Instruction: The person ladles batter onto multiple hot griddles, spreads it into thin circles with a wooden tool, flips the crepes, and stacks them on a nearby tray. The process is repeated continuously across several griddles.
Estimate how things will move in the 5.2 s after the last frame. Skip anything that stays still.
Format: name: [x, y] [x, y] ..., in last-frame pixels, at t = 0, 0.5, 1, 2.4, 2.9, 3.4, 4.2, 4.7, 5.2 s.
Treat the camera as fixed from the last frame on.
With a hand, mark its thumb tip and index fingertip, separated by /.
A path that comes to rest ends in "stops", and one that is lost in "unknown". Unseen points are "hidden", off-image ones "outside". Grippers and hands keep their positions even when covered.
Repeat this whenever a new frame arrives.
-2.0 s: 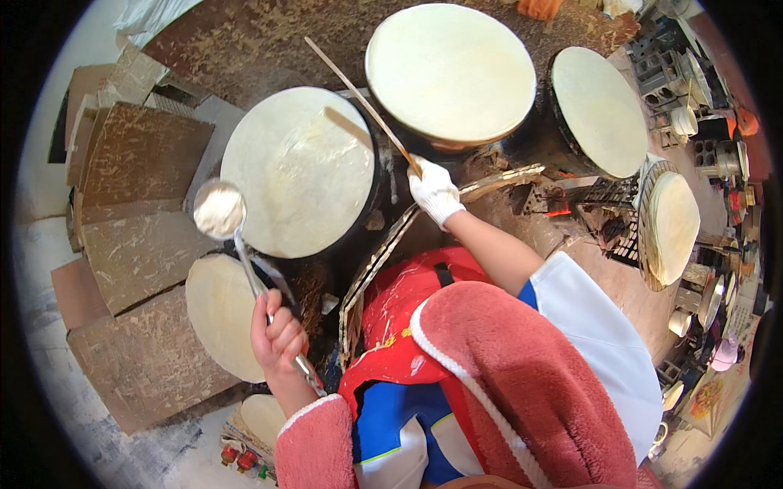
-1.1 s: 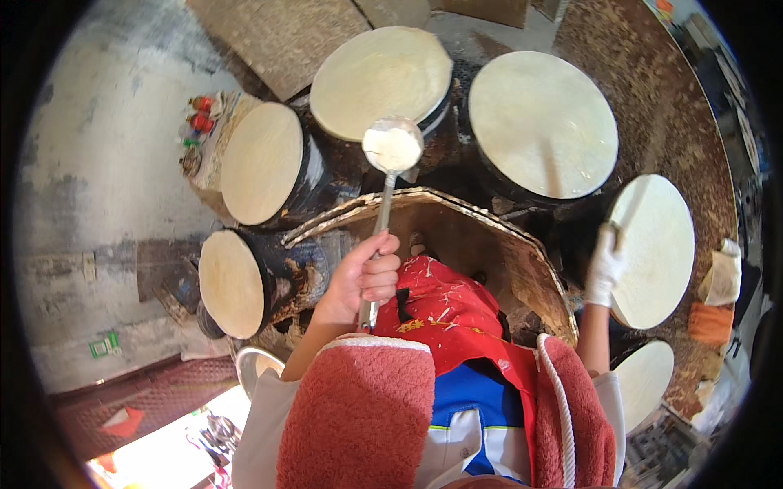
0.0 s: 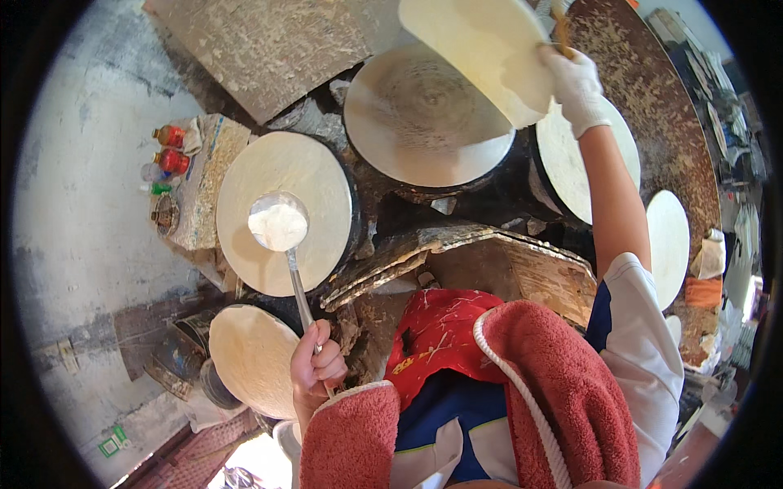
metal ladle: [292, 259] [496, 266] [615, 344] [361, 454] [373, 440] outside outside outside outside
long flat wooden spreader: [560, 24] [721, 302] outside [358, 434] [374, 450] outside [347, 481] [348, 461] outside
large thin round crepe: [483, 49] [680, 248] [636, 439] hidden hidden hidden hidden hidden hidden
left hand: [312, 323]/[317, 342] [462, 315]/[463, 337] [593, 356]/[589, 372] [390, 454]/[398, 463] [380, 438]/[385, 447] outside outside outside outside
right hand: [542, 54]/[540, 60] [714, 291]/[707, 294] [620, 488]/[621, 481] [427, 433]/[414, 421] [404, 453]/[396, 443] outside [384, 457]/[367, 468] [399, 443]/[380, 449] [364, 476]/[345, 483]

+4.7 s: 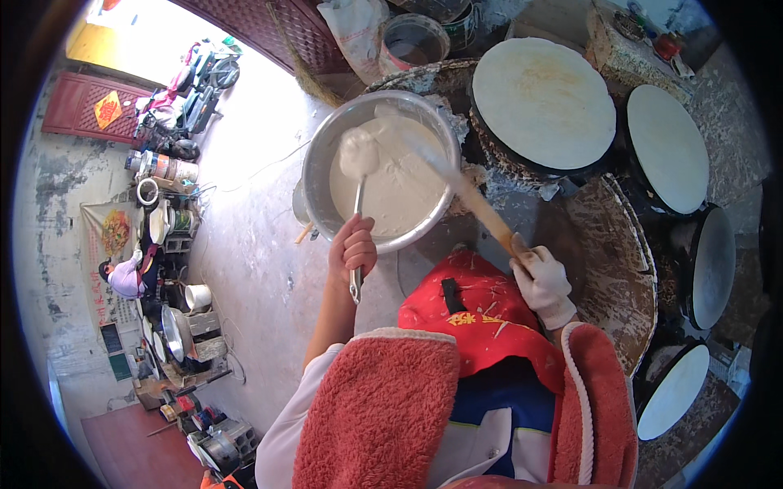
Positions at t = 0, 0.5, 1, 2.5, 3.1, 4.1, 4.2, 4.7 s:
metal ladle: [361, 189] [246, 111] [454, 136] [765, 239] [755, 153] [730, 148] [730, 148] [723, 157]
long flat wooden spreader: [462, 188] [401, 91] [655, 199] [724, 276] [719, 302] [718, 261] [717, 260] [717, 250]
left hand: [353, 214]/[346, 231] [262, 150]/[259, 175] [452, 220]/[438, 243] [755, 243]/[752, 239] [740, 167]/[738, 171] [719, 172]/[720, 183] [719, 173]/[719, 184] [713, 191]/[714, 205]
right hand: [518, 263]/[516, 239] [487, 217]/[487, 188] [604, 300]/[623, 281] [706, 282]/[698, 282] [703, 301]/[698, 305] [705, 296]/[704, 290] stops

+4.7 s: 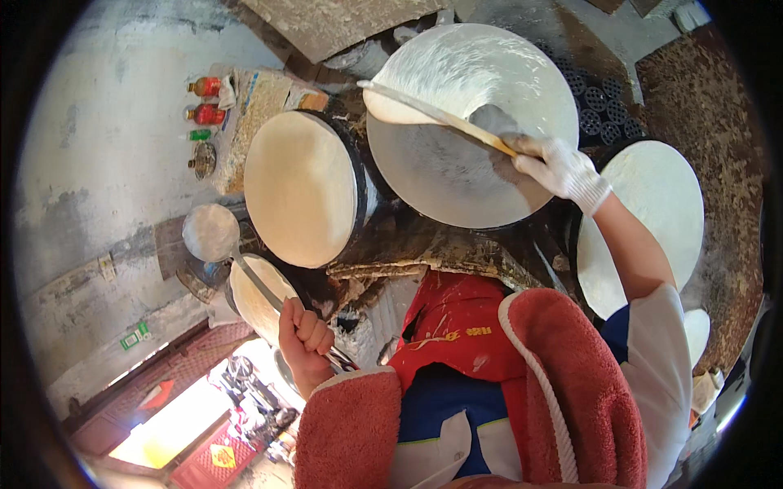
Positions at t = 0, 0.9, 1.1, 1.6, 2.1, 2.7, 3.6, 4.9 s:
metal ladle: [243, 265] [241, 266] [224, 290] [218, 297] [216, 282] [229, 277] [261, 285] [439, 189]
long flat wooden spreader: [445, 119] [466, 229] [442, 173] [457, 197] [458, 196] [492, 202] [517, 229] [571, 156]
left hand: [284, 299]/[292, 324] [273, 302]/[278, 322] [255, 315]/[260, 334] [243, 318]/[248, 333] [242, 305]/[244, 322] [256, 304]/[259, 324] [294, 315]/[295, 340] [433, 221]/[434, 240]
right hand: [522, 160]/[513, 143] [504, 305]/[505, 297] [439, 271]/[444, 274] [423, 238]/[416, 242] [439, 234]/[424, 238] [477, 257]/[461, 258] [523, 301]/[513, 301] [553, 229]/[551, 224]

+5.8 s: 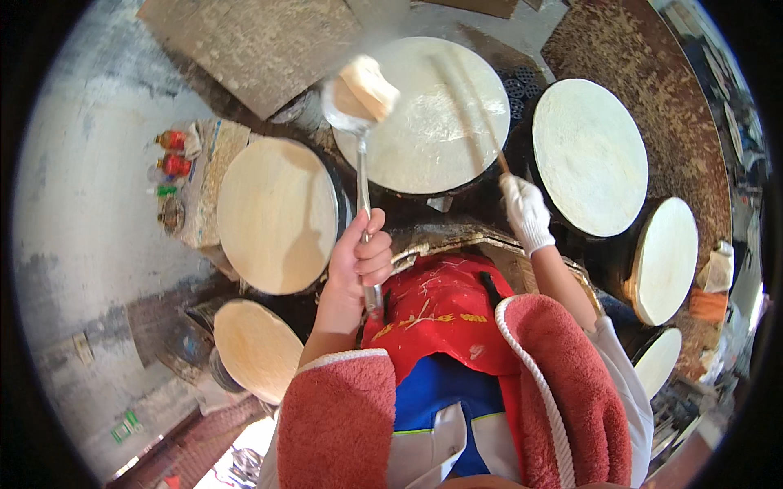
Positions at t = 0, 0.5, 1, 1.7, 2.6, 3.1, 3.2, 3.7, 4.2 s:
metal ladle: [362, 156] [328, 296] [292, 401] [269, 367] [218, 411] [261, 387] [240, 390] [356, 335] [573, 377]
long flat wooden spreader: [482, 120] [400, 155] [303, 218] [288, 89] [344, 244] [266, 228] [268, 171] [694, 215] [638, 483]
large thin round crepe: [276, 215] [276, 215] [276, 215] [276, 215] [276, 215] [263, 193] [253, 181] [579, 164] [655, 430]
left hand: [363, 201]/[365, 225] [351, 326]/[362, 343] [321, 419]/[330, 428] [295, 399]/[301, 409] [261, 437]/[276, 445] [280, 418]/[288, 429] [267, 427]/[278, 437] [340, 369]/[341, 388] [543, 390]/[534, 408]
right hand: [496, 185]/[495, 190] [462, 214]/[461, 211] [359, 258]/[363, 254] [309, 114]/[323, 122] [342, 260]/[341, 244] [270, 237]/[279, 223] [266, 195]/[279, 180] [658, 217]/[647, 211] [643, 473]/[639, 471]

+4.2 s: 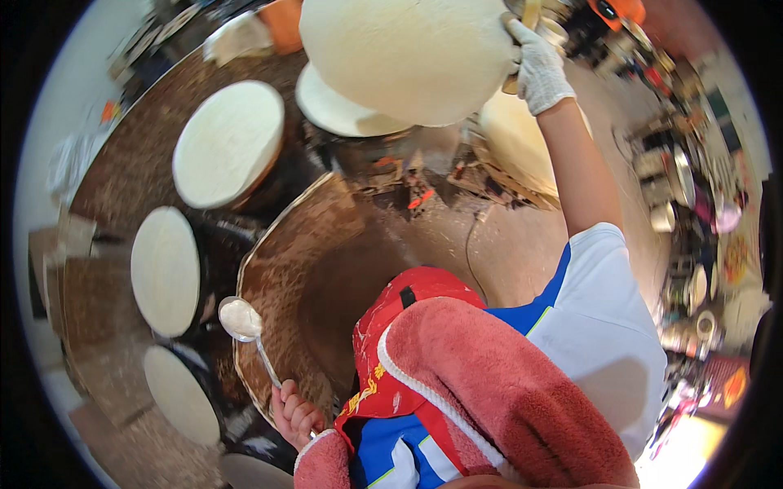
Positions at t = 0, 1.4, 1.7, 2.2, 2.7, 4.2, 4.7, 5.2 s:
metal ladle: [259, 346] [395, 487] [509, 450] [496, 447] outside outside outside outside
long flat wooden spreader: [530, 17] [314, 455] [470, 476] [479, 457] outside [242, 472] stops
left hand: [272, 384]/[283, 399] [411, 471]/[426, 464] [510, 439]/[517, 435] [493, 443]/[503, 440] outside outside outside outside
right hand: [504, 20]/[504, 29] [351, 408]/[341, 408] [447, 465]/[441, 465] [462, 455]/[457, 450] outside [268, 457]/[262, 451] [271, 463]/[270, 456] [276, 471]/[271, 462]

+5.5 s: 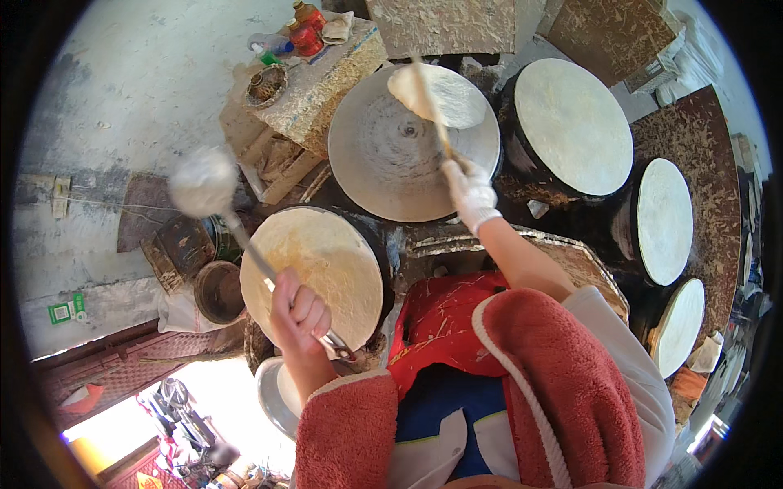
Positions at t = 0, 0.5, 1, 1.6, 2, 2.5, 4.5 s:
metal ladle: [237, 229] [255, 244] [265, 264] [288, 312] [320, 349] [297, 328] [275, 354]
long flat wooden spreader: [434, 112] [442, 103] [434, 93] [396, 107] [397, 111] [438, 211] [406, 222]
left hand: [279, 274]/[289, 299] [308, 284]/[319, 309] [323, 293]/[341, 316] [353, 332]/[377, 350] [382, 360]/[406, 373] [359, 353]/[378, 373] [321, 382]/[334, 404]
right hand: [448, 164]/[451, 158] [466, 148]/[468, 142] [471, 126]/[469, 121] [452, 113]/[447, 108] [451, 117]/[443, 112] [514, 227]/[508, 220] [454, 270]/[453, 279]

